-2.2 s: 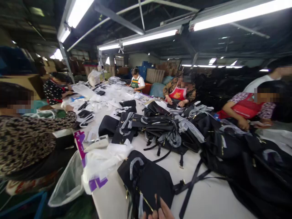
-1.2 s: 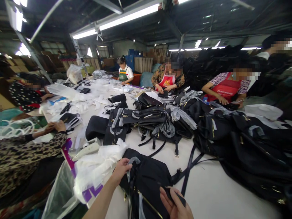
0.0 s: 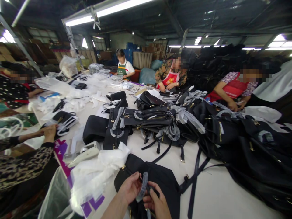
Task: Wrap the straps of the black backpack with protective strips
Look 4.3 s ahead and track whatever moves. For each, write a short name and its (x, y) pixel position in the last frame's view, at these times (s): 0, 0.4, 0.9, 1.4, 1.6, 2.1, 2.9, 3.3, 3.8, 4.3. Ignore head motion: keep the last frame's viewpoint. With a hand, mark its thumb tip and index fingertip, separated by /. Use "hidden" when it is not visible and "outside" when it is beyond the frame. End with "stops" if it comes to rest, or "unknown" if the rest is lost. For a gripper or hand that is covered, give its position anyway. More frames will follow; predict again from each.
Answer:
small black leather tag with strap: (153, 193) (148, 185) (134, 171) (135, 174) (137, 175) (140, 175) (141, 181) (142, 179) (142, 170) (147, 151)
right hand: (148, 186)/(147, 183) (140, 189)/(143, 184) (139, 176)/(135, 179) (137, 177)/(132, 180) (138, 179)/(135, 182) (142, 176)/(141, 183) (143, 185)/(144, 191) (147, 181)/(139, 183) (148, 180)/(142, 183) (148, 177)/(143, 181)

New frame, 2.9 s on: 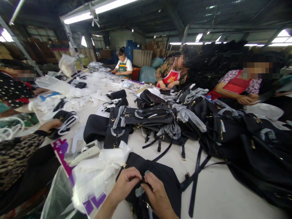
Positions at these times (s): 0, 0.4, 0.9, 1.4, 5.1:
black backpack with gold zippers: (151, 187) (150, 186) (152, 185) (153, 186) (174, 180)
small black leather tag with strap: (142, 179) (143, 177) (143, 169) (148, 150) hidden
left hand: (139, 179)/(142, 183) (144, 181)/(142, 179) (141, 167)/(141, 167) (145, 147)/(146, 148) (120, 166)/(125, 163)
right hand: (144, 183)/(145, 189) (148, 180)/(140, 182) (149, 178)/(143, 182) (149, 175)/(144, 180) unknown

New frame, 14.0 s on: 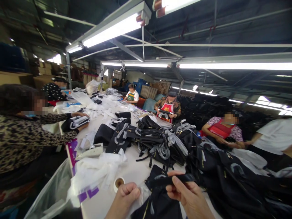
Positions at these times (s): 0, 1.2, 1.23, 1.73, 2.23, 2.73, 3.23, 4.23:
black backpack with gold zippers: (161, 200) (153, 198) (152, 198) (151, 199) (154, 198) (156, 201) (158, 204) (163, 197)
translucent protective strip: (141, 196) (124, 216) (124, 217) (116, 217) outside outside outside (144, 214)
left hand: (139, 188)/(134, 201) (124, 214)/(122, 217) (122, 215)/(121, 218) outside outside outside outside (147, 205)/(143, 209)
right hand: (172, 176)/(169, 175) (160, 180)/(156, 181) (158, 180)/(154, 181) (142, 187)/(138, 191) unknown

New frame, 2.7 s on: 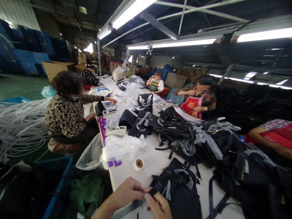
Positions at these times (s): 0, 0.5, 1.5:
translucent protective strip: (133, 206) (137, 205) (162, 195)
left hand: (143, 198)/(142, 202) (146, 196)/(144, 200) (166, 190)/(161, 191)
right hand: (151, 190)/(147, 189) (162, 184)/(158, 184) (172, 183)/(168, 192)

